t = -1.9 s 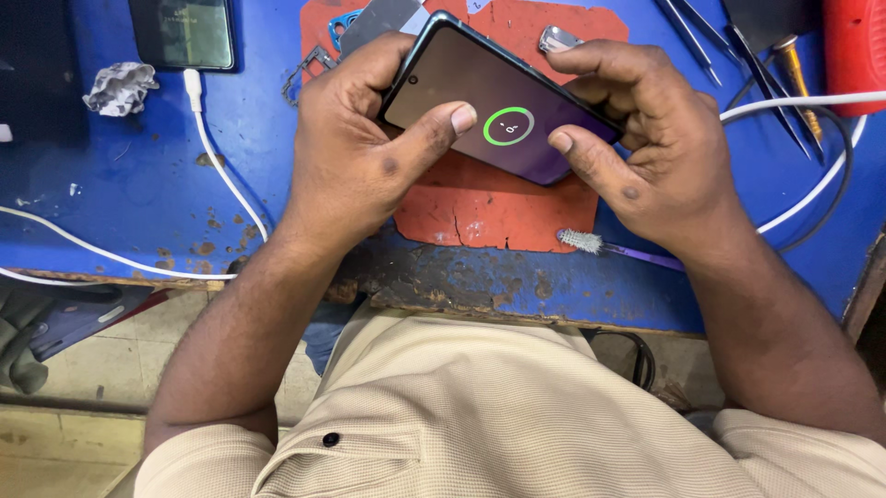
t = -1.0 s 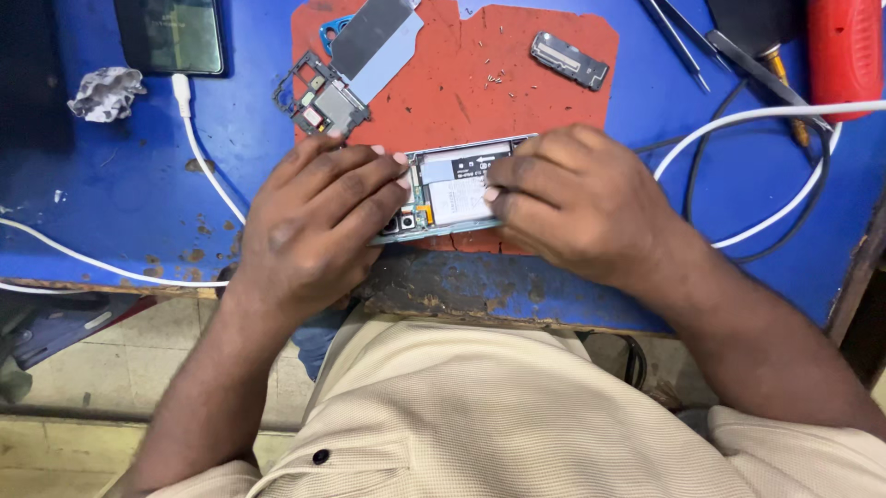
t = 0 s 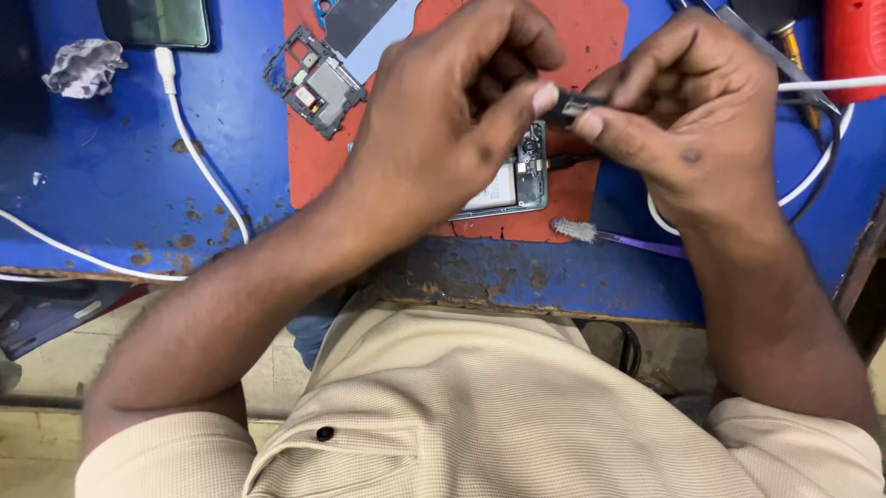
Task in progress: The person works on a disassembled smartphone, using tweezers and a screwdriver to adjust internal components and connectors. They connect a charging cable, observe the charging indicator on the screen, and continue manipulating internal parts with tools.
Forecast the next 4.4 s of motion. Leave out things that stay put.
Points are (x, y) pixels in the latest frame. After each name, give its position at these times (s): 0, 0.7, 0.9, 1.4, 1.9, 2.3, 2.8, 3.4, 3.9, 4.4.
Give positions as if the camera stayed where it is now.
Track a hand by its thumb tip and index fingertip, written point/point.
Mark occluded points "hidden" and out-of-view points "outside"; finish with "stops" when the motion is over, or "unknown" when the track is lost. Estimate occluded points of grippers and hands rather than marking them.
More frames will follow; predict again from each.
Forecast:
small black speaker module: (573, 108) (527, 180) (527, 183) (524, 187) (525, 182) stops
left hand: (560, 84)/(546, 59) (533, 138)/(534, 123) (535, 146)/(535, 131) (528, 157)/(529, 140) (517, 138)/(528, 120) (504, 151)/(511, 139) (515, 144)/(509, 132) (517, 147)/(515, 135) (503, 168)/(521, 156) (491, 169)/(518, 153)
right hand: (589, 111)/(627, 83) (566, 214)/(551, 190) (570, 230)/(537, 207) (568, 240)/(545, 217) (578, 209)/(560, 181) (557, 237)/(537, 205) (566, 233)/(538, 202) (565, 242)/(539, 212) (564, 259)/(540, 223) (542, 236)/(533, 201)

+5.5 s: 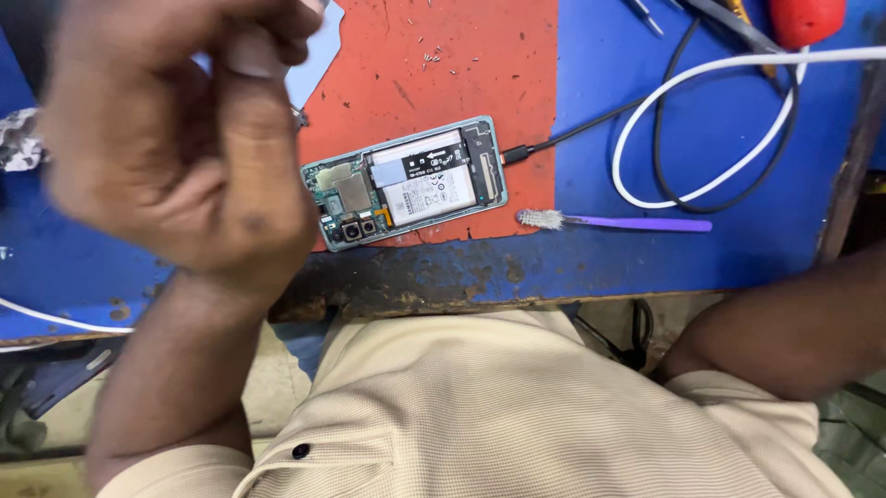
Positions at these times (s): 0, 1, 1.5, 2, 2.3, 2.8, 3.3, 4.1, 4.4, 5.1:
disassembled smartphone: (404, 184) (404, 184) (404, 184) (404, 184) (404, 184) (404, 184) (404, 184) (443, 185) stops
gold precision screwdriver: (741, 14) (609, 8) (558, 6) (603, 18) (614, 32) (627, 60) (618, 79) (541, 135) (538, 143) (518, 128)
left hand: (228, 66)/(258, 16) (454, 222)/(438, 124) (416, 119)/(398, 82) (419, 85)/(400, 80) (460, 117)/(449, 73) (477, 117)/(458, 99) (478, 115)/(458, 105) (454, 175)/(456, 133) (461, 175)/(455, 135) (456, 157)/(458, 126)
right hand: (706, 181)/(750, 136) (812, 48)/(831, 37) outside (579, 32)/outside (588, 49)/outside (592, 82)/(674, 34) (584, 97)/(655, 58) (540, 142)/(560, 130) (538, 150)/(559, 136) (511, 144)/(543, 118)

